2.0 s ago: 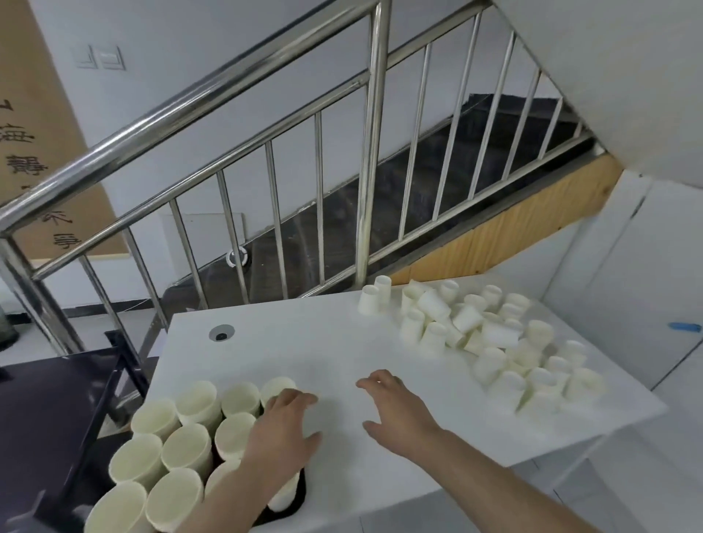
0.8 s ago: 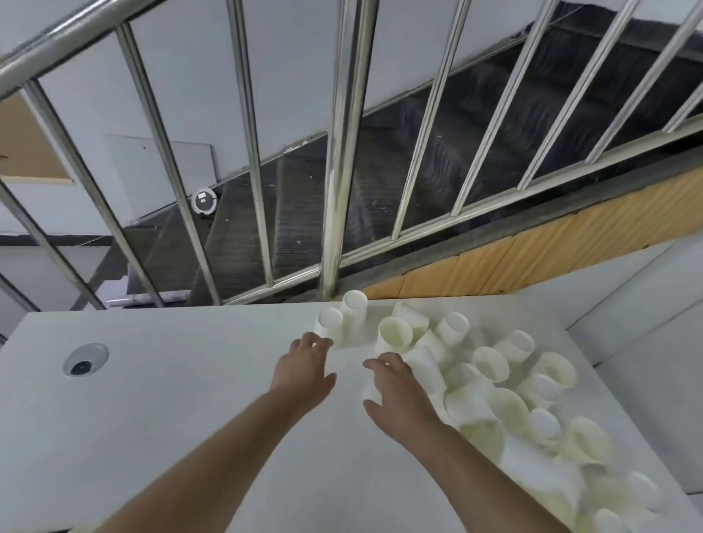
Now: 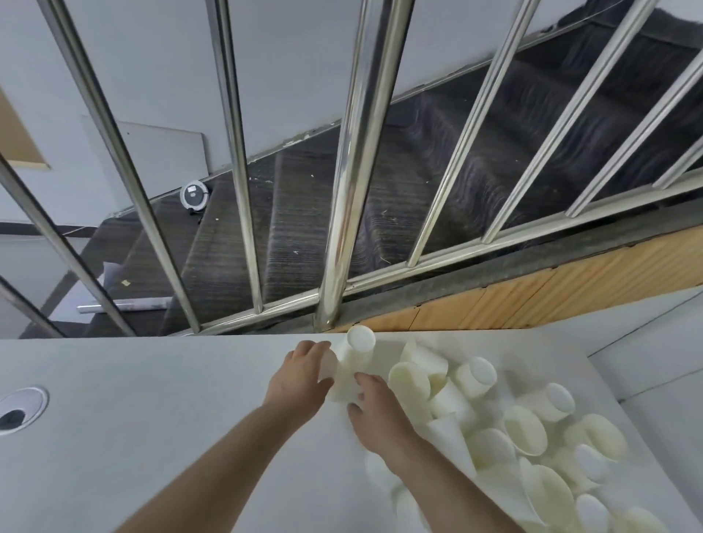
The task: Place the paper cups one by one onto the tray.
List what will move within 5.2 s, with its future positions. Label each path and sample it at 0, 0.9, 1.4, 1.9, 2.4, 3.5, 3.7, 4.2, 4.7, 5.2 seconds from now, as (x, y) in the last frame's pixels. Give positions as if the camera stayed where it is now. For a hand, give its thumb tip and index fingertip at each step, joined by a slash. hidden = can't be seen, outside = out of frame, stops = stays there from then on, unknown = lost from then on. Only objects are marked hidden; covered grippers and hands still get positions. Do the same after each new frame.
white paper cup: (339, 379) (302, 408) (290, 407) (291, 402) hidden (297, 408) (295, 418) outside hidden hidden
white paper cup: (357, 346) (357, 346) (351, 347) (343, 352) (332, 374) (341, 399) (332, 415) (337, 518) outside hidden
left hand: (331, 372)/(328, 336) (310, 424)/(307, 364) (290, 421)/(298, 365) (318, 415)/(299, 349) (338, 392)/(325, 340) (297, 421)/(302, 371) (295, 429)/(302, 377) outside/(273, 476) outside unknown
right hand: (351, 398)/(350, 375) (325, 418)/(302, 412) (344, 352)/(344, 319) (351, 339)/(349, 323) (352, 353)/(344, 354) (328, 420)/(328, 366) (335, 432)/(318, 382) outside/(315, 472) outside unknown

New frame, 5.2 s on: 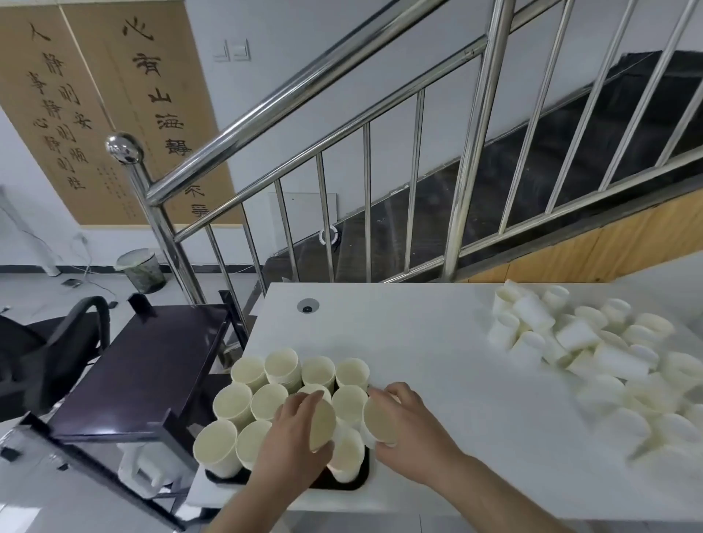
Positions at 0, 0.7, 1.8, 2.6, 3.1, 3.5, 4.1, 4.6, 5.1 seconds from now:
white paper cup: (321, 424) (304, 439) hidden (301, 446) stops
white paper cup: (379, 422) (335, 447) (343, 452) stops
white paper cup: (534, 313) (534, 313) (534, 313) (534, 313) (534, 313) (531, 310) (531, 316) (533, 319) (538, 329)
white paper cup: (578, 335) (578, 335) (578, 335) (578, 335) (578, 335) (578, 335) (578, 335) (571, 338) (567, 347)
left hand: (333, 437)/(325, 384) (307, 447)/(317, 402) (339, 440)/(343, 398) (544, 427)/(535, 387) (538, 357)/(528, 331) (523, 336)/(514, 312) (539, 306)/(509, 290) (551, 324)/(533, 298) (553, 332)/(532, 304)
right hand: (380, 433)/(366, 380) (332, 455)/(331, 407) (358, 445)/(361, 396) (580, 426)/(578, 384) (556, 345)/(561, 321) (528, 314)/(544, 295) (532, 326)/(535, 305) (573, 323)/(569, 300) (573, 329)/(578, 312)

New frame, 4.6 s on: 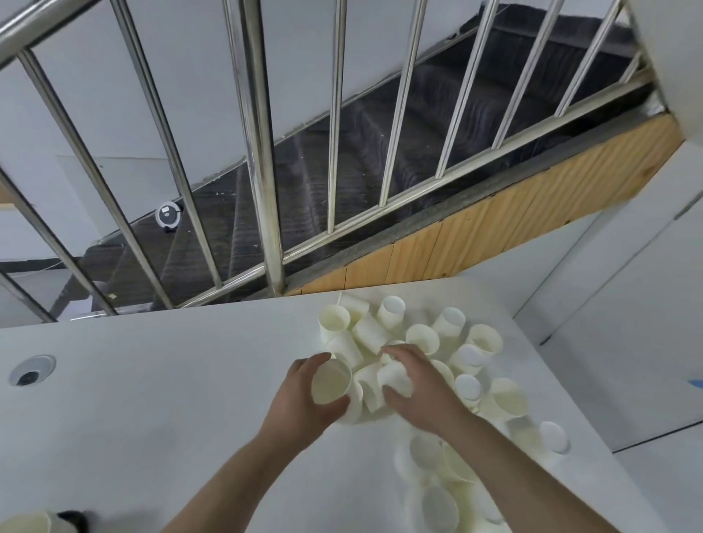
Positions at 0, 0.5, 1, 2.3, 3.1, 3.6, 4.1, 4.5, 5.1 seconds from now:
white paper cup: (332, 382) (338, 397) (338, 394) outside outside outside outside outside outside
white paper cup: (394, 378) (399, 374) (399, 360) outside outside (47, 518) (52, 525) outside outside
left hand: (347, 397)/(331, 353) (348, 409)/(332, 361) (348, 408)/(334, 358) outside outside outside outside outside outside
right hand: (379, 385)/(381, 346) (392, 373)/(404, 341) (393, 367)/(402, 329) outside outside outside outside/(19, 503) outside/(16, 496) outside

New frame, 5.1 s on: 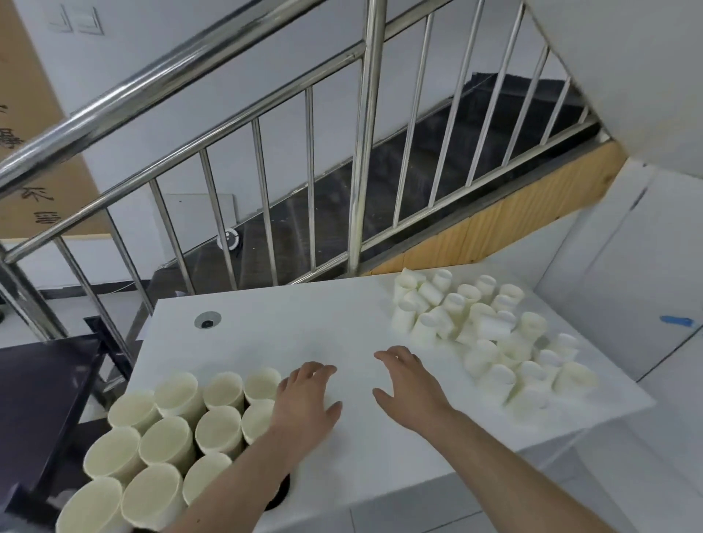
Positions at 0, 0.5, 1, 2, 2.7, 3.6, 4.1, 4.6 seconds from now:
white paper cup: (404, 316) (404, 316) (404, 316) (404, 312) (405, 311) (401, 332) stops
white paper cup: (424, 331) (424, 331) (424, 331) (424, 331) (424, 331) (428, 337) (421, 324) (419, 318)
left hand: (341, 394)/(336, 358) (419, 386)/(412, 355) (413, 336)/(407, 316) (406, 313)/(403, 295) (406, 314)/(394, 304) (401, 341)/(398, 315) (422, 332)/(402, 300) (425, 324)/(416, 297)
right hand: (375, 382)/(376, 346) (461, 384)/(458, 352) (435, 342)/(436, 321) (423, 327)/(421, 312) (421, 305)/(418, 308) (428, 334)/(420, 316) (432, 310)/(428, 305) (419, 303)/(420, 307)

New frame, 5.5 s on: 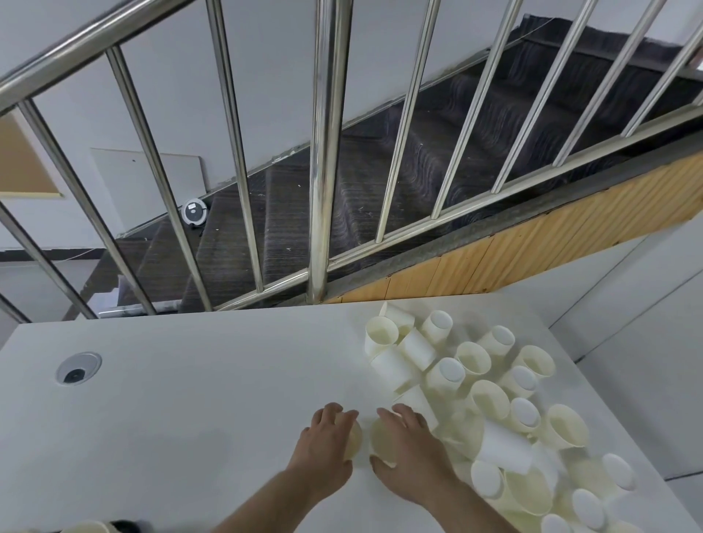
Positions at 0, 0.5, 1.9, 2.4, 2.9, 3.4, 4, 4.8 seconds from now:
white paper cup: (351, 440) (352, 444) outside outside outside outside outside hidden
white paper cup: (383, 440) (384, 438) outside outside outside outside outside hidden
left hand: (347, 452)/(357, 404) (351, 458)/(357, 400) outside outside outside outside outside (462, 474)/(453, 430)
right hand: (371, 450)/(377, 402) (378, 456)/(376, 400) outside outside outside outside outside (506, 477)/(512, 418)

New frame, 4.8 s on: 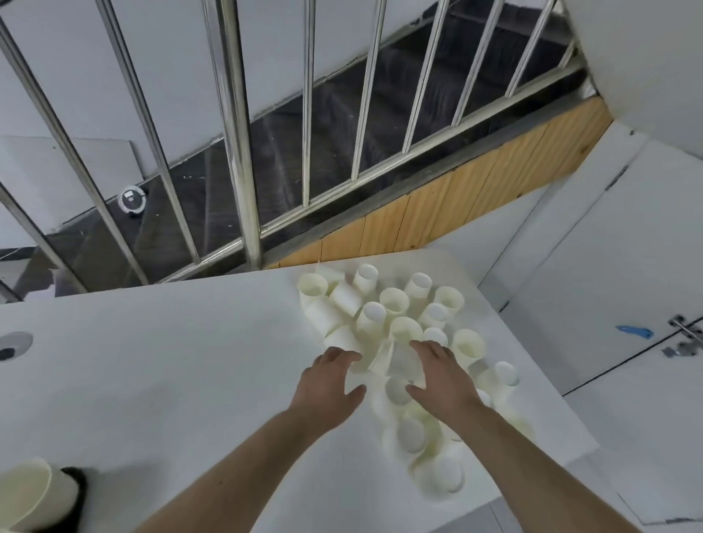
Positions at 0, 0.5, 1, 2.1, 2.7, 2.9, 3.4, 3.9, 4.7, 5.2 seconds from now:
white paper cup: (383, 358) (355, 365) (342, 361) hidden (302, 388) (308, 389) (321, 390) (316, 385) outside outside
white paper cup: (411, 362) (396, 353) (391, 367) (363, 360) (361, 368) (367, 380) (360, 383) (352, 384) (315, 472) outside
left hand: (364, 380)/(360, 349) (376, 364)/(360, 337) (359, 371)/(342, 331) (369, 379)/(349, 334) (369, 386)/(361, 339) (349, 393)/(336, 352) (317, 407)/(321, 366) (316, 401)/(319, 359) (250, 528)/(250, 452) outside
right hand: (405, 381)/(411, 335) (392, 371)/(396, 335) (383, 385)/(379, 346) (379, 348)/(369, 344) (376, 367)/(364, 360) (387, 379)/(376, 377) (366, 377)/(370, 356) (356, 393)/(344, 356) (315, 493)/(298, 433) outside

